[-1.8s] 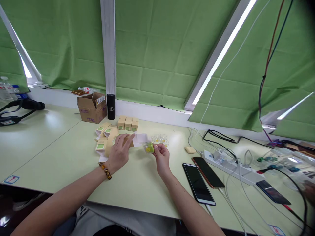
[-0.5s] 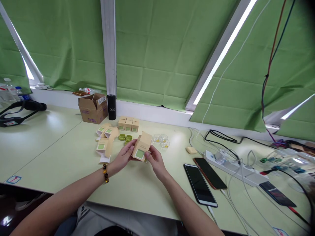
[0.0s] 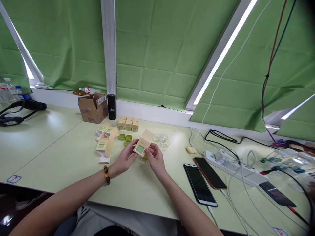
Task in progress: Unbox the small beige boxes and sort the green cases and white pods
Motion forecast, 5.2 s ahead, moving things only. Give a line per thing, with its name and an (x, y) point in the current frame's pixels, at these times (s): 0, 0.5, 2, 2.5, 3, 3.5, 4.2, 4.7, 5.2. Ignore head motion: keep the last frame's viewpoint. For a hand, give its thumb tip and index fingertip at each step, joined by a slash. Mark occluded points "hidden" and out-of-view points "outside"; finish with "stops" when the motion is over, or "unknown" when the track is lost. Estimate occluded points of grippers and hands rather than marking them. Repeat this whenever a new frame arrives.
small beige box with green label: (143, 144) (142, 144) (143, 145) (143, 145) (143, 149) (139, 142) (128, 136) (85, 142) (92, 149)
left hand: (138, 154)/(139, 140) (138, 154)/(139, 140) (139, 153)/(139, 143) (139, 153)/(139, 144) (139, 151)/(138, 152) (134, 146)/(132, 146) (122, 137)/(122, 138) (80, 140)/(74, 146) (90, 146)/(82, 155)

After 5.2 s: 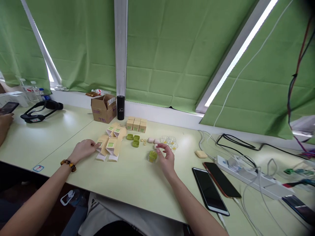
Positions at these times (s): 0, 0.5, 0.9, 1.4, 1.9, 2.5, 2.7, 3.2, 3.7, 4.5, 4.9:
green plastic case: (153, 156) (153, 156) (153, 156) (154, 155) (151, 144) (155, 145) (153, 147) (154, 148) (152, 150) (159, 151) (157, 152)
clear plastic lid: (151, 159) (151, 159) (151, 159) (152, 158) (151, 146) (157, 147) (153, 149) (150, 149) (148, 150) (144, 143) (144, 139)
left hand: (101, 144)/(94, 151) (110, 147)/(113, 145) (110, 143)/(114, 140) (149, 162)/(158, 151) (150, 144)/(150, 140) (152, 151)/(153, 142) (152, 154)/(153, 142) (153, 153)/(151, 143) (152, 155)/(150, 147) (148, 147)/(143, 139) (140, 136)/(146, 139)
right hand: (158, 149)/(158, 145) (159, 148)/(159, 145) (160, 148)/(160, 144) (163, 148)/(162, 145) (157, 148)/(152, 149) (152, 152)/(159, 145) (153, 153)/(156, 147) (153, 153)/(155, 144) (154, 150)/(155, 152) (160, 147)/(162, 149) (157, 148)/(159, 151)

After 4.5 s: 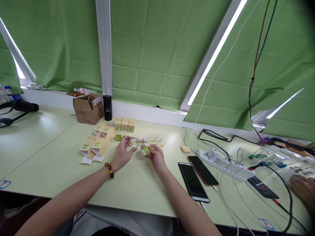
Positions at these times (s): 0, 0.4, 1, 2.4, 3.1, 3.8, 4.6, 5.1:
green plastic case: (146, 150) (145, 152) (150, 149) (130, 140) stops
clear plastic lid: (132, 143) (132, 139) (141, 156) (146, 155) (152, 148) (153, 145) stops
left hand: (137, 147)/(131, 139) (128, 137)/(135, 139) (143, 166)/(136, 157) (133, 142)/(130, 136) stops
right hand: (148, 146)/(150, 148) (146, 148)/(148, 150) (153, 145)/(153, 147) (147, 157)/(146, 154) (160, 154)/(154, 151) (157, 154)/(150, 149) (162, 151)/(157, 143) (162, 153)/(157, 147)

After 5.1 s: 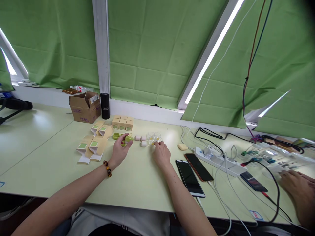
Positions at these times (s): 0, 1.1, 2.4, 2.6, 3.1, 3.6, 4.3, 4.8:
green plastic case: (128, 139) (138, 148) (140, 146) (140, 146) (140, 146) (140, 146) (149, 141) (152, 139)
white pod: hidden (136, 150) (138, 149) (138, 149) (139, 148) (135, 145) (127, 137) (139, 142)
left hand: (131, 140)/(129, 135) (134, 140)/(140, 145) (137, 151)/(142, 145) (137, 151)/(142, 146) (137, 150)/(142, 147) (135, 147)/(138, 142) (126, 135)/(127, 133) (139, 144)/(141, 141)
right hand: (159, 151)/(155, 145) (138, 153)/(138, 143) (140, 148)/(139, 141) (141, 148)/(138, 142) (140, 147)/(137, 142) (137, 150)/(138, 141) (148, 143)/(150, 138) (152, 141)/(154, 137)

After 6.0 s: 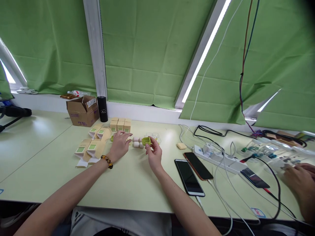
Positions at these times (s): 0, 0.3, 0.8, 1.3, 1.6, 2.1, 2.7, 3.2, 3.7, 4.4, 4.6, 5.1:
green plastic case: (147, 141) (138, 145) (134, 151) (133, 150) (134, 149) (135, 148) (135, 150) (133, 152) (134, 152) (132, 151) (133, 153) (133, 155)
small gold metal clip: hidden hidden hidden hidden hidden (132, 143) (131, 149) (130, 152) hidden hidden hidden hidden
left hand: (131, 140)/(133, 136) (128, 150)/(130, 142) (132, 155)/(136, 147) (132, 151)/(129, 147) (131, 150)/(131, 148) (133, 153)/(132, 143) (130, 150)/(131, 149) (132, 152)/(130, 153) (131, 153)/(132, 141) (132, 154)/(133, 147) (132, 155)/(134, 148) (131, 156)/(136, 150)
right hand: (146, 144)/(148, 137) (139, 149)/(142, 140) (134, 155)/(136, 145) (133, 155)/(133, 146) (134, 154)/(137, 144) (134, 153)/(136, 144) (134, 154)/(135, 145) (133, 156)/(133, 145) (135, 157)/(133, 143) (137, 155)/(134, 150) (138, 154)/(133, 150) (139, 154)/(133, 153)

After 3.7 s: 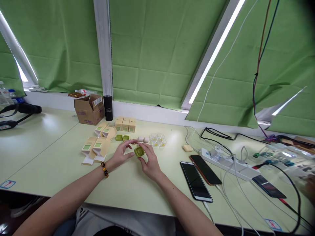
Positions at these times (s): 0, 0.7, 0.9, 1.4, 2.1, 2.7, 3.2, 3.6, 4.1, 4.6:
green plastic case: (139, 151) (137, 151) (138, 153) (138, 155) (133, 145) (119, 131) (119, 133) (119, 134) (118, 134) (118, 143)
small gold metal clip: hidden hidden hidden hidden (139, 152) (134, 144) (131, 143) stops
left hand: (136, 153)/(137, 141) (137, 154)/(138, 146) (137, 155)/(139, 148) (135, 156)/(141, 150) (131, 148)/(135, 141) (116, 130)/(118, 135) (117, 131)/(117, 137) (117, 132)/(118, 136) (117, 137)/(118, 140) (117, 144)/(115, 149)
right hand: (140, 156)/(138, 143) (142, 155)/(139, 149) (143, 154)/(138, 150) (144, 154)/(138, 153) (145, 154)/(141, 154) (137, 144)/(134, 146) (134, 143)/(131, 144) (133, 159)/(131, 159) stops

